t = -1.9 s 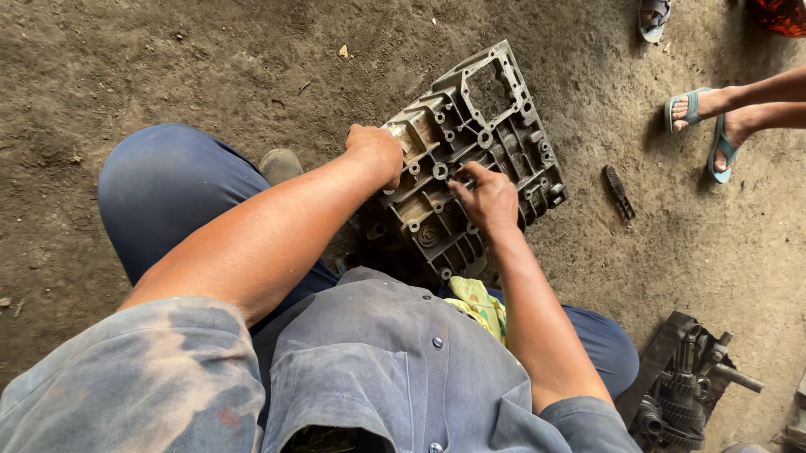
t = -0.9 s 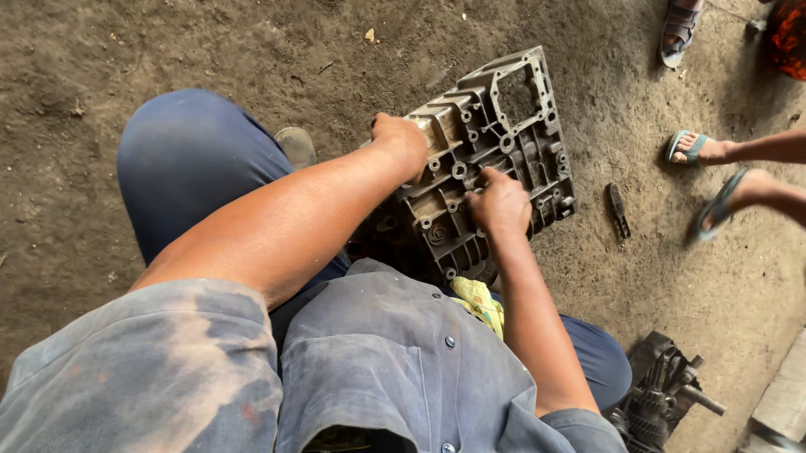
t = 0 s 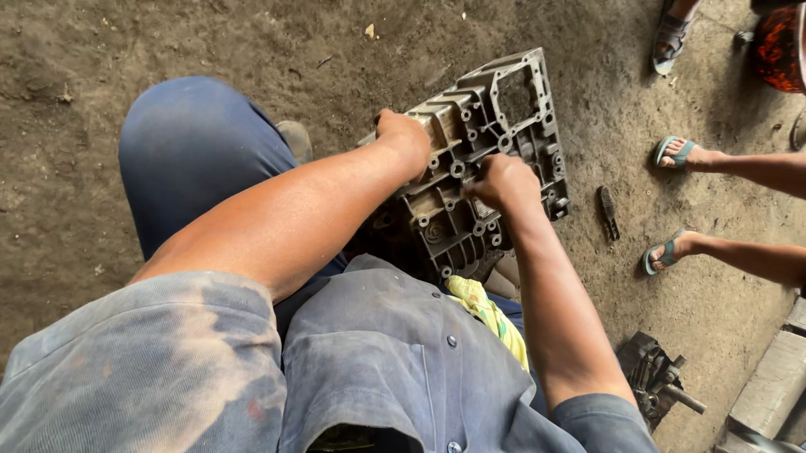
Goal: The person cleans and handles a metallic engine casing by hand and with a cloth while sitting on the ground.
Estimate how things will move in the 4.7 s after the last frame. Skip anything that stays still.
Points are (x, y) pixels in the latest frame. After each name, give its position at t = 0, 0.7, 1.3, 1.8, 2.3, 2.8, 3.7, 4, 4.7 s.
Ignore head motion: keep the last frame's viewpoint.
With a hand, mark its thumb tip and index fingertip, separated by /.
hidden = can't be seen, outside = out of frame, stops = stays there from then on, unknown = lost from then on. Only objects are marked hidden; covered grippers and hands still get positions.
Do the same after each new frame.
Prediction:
small shiny metal ring-shaped piece: (476, 179) (474, 189) (480, 192) (482, 196) (464, 206) (456, 202) (451, 198) (448, 196) (457, 190)
right hand: (467, 195)/(485, 177) (468, 201)/(467, 188) (468, 199)/(477, 183) (465, 201)/(478, 191) (452, 207)/(461, 193) (447, 204)/(456, 189) (442, 203)/(454, 190) (439, 201)/(449, 188) (449, 195)/(460, 186)

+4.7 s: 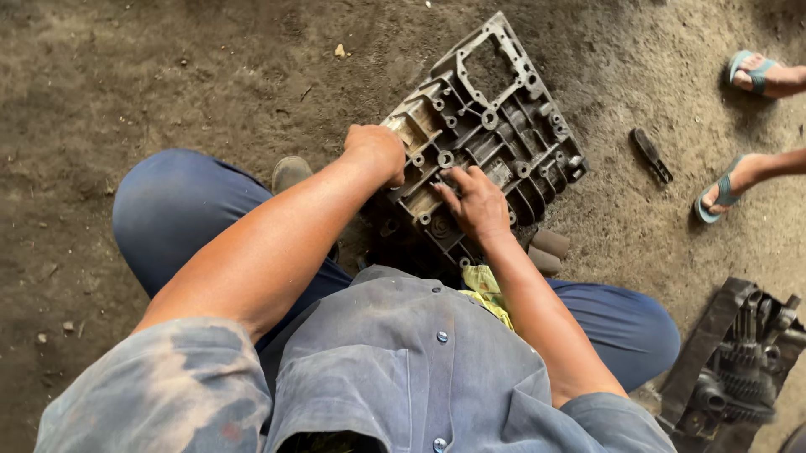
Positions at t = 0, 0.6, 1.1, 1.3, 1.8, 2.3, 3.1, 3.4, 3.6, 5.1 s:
small shiny metal ring-shaped piece: (445, 181) (444, 187) (450, 187) (454, 183) (457, 173) (449, 175) (478, 161) (481, 119) (481, 117) (453, 132)
right hand: (437, 189)/(448, 176) (435, 187)/(442, 177) (445, 187)/(454, 182) (448, 183)/(459, 182) (439, 176)/(464, 161) (434, 179)/(453, 168) (456, 169)/(468, 152) (472, 129)/(487, 110) (475, 125)/(484, 107) (445, 135)/(454, 129)

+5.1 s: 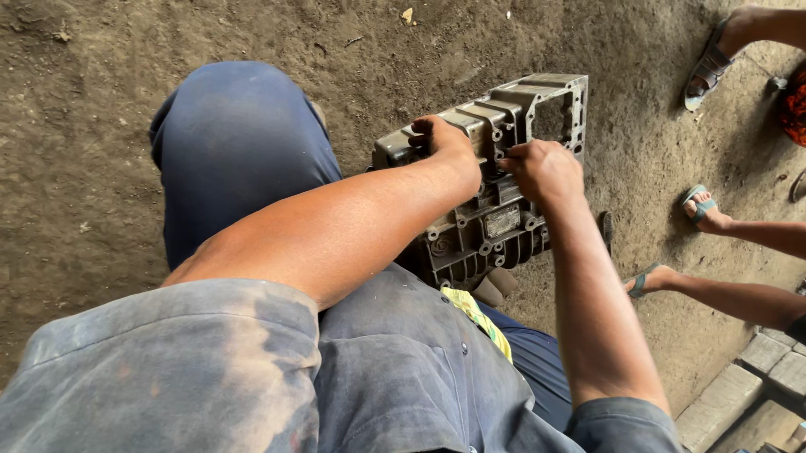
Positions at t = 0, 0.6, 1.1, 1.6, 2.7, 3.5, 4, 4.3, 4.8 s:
small shiny metal ring-shaped piece: (506, 161) (511, 186) (508, 183) (510, 170) (517, 169) (508, 182) (516, 181) (513, 183) (516, 176)
right hand: (500, 162)/(507, 159) (497, 190)/(508, 176) (494, 184)/(510, 175) (501, 175)/(519, 165) (506, 168)/(521, 168) (497, 177)/(516, 185) (504, 191)/(521, 175) (504, 194)/(521, 176) (500, 184)/(517, 166)

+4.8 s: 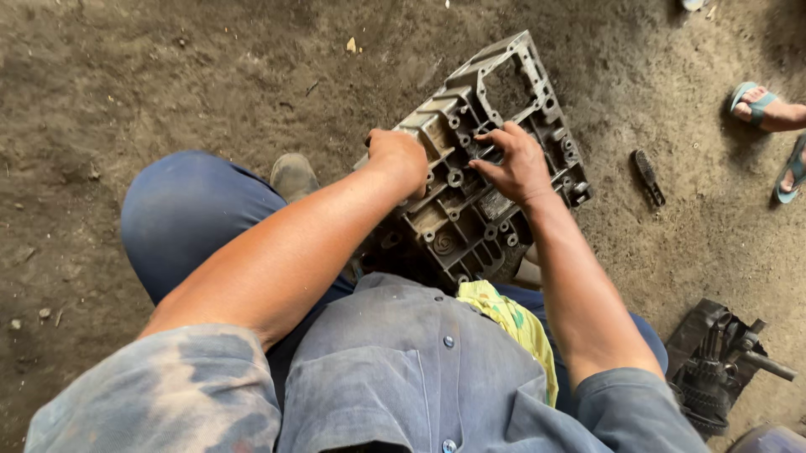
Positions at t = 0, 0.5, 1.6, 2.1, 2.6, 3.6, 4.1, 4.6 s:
small shiny metal ring-shaped piece: (485, 151) (477, 151) (500, 164) (512, 190) (520, 164) (505, 140) (483, 144) (480, 128)
left hand: (418, 196)/(401, 167) (417, 192)/(407, 164) (416, 207)/(405, 178) (423, 181)/(415, 157) (483, 160)/(464, 130) (493, 150)/(513, 139) (466, 167)/(494, 150) (454, 157)/(474, 143)
right hand: (472, 165)/(482, 142) (467, 160)/(483, 144) (502, 154)/(496, 173) (518, 168)/(523, 191) (535, 160)/(518, 174) (558, 193)/(555, 188) (524, 199)/(532, 183) (507, 202)/(516, 187)

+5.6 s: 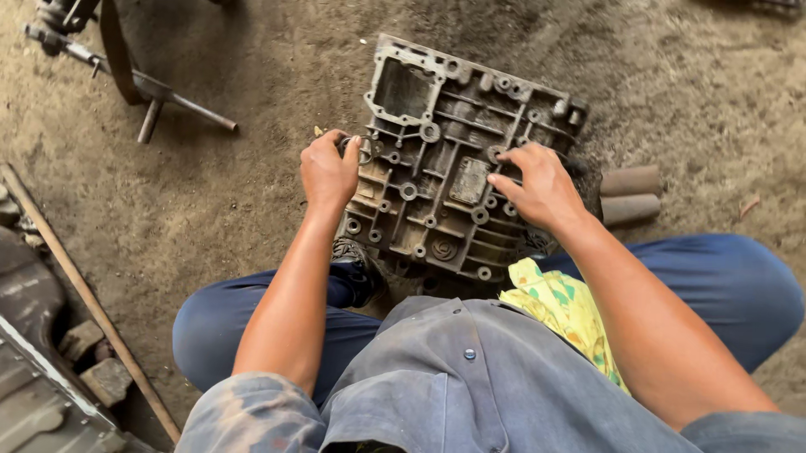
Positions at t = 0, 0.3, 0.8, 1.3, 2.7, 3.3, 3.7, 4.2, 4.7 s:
small shiny metal ring-shaped piece: (356, 148) (355, 132) hidden hidden (443, 193) (467, 185) (472, 182) (478, 177) (466, 175)
left hand: (358, 136)/(349, 138) (352, 120)/(343, 119) (368, 135)/(359, 135) (355, 123)/(341, 125) (421, 169)/(410, 155) (419, 171)/(416, 151) (417, 174)/(410, 154) (412, 169)/(402, 153) (420, 153)/(407, 135)
right hand: (492, 180)/(502, 156) (488, 190)/(498, 168) (472, 200)/(480, 178) (460, 186)/(469, 167) (438, 201)/(430, 177) (452, 194)/(439, 162) (468, 187)/(448, 159) (469, 188)/(469, 169) (451, 183)/(450, 165)

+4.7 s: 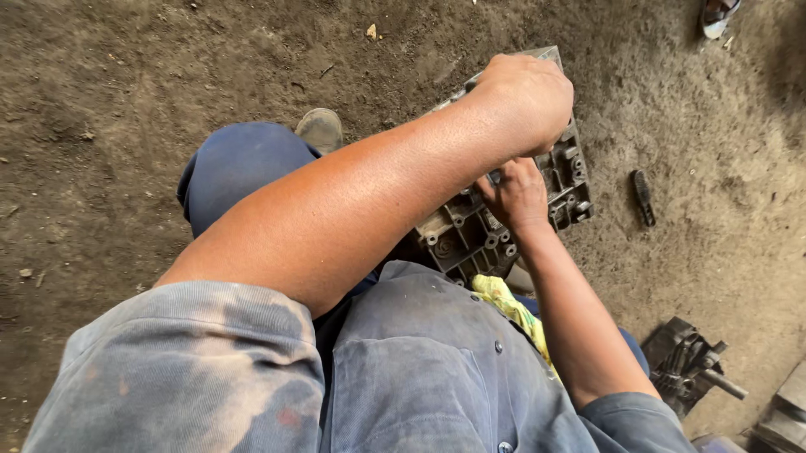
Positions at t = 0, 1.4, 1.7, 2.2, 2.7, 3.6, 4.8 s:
small shiny metal ring-shaped piece: (495, 177) (510, 174) (513, 170) (532, 164) (516, 175) (518, 174) (540, 146)
left hand: (528, 138)/(524, 111) (518, 161)/(509, 130) (509, 156)/(497, 129) (512, 161)/(496, 133) (513, 158)/(499, 132) (502, 158)/(496, 132) (508, 161)/(495, 134)
right hand: (476, 173)/(487, 157) (494, 176)/(521, 164) (500, 174)/(527, 164) (510, 164)/(538, 166) (504, 185)/(519, 163) (505, 177)/(526, 163) (529, 149)/(539, 144)

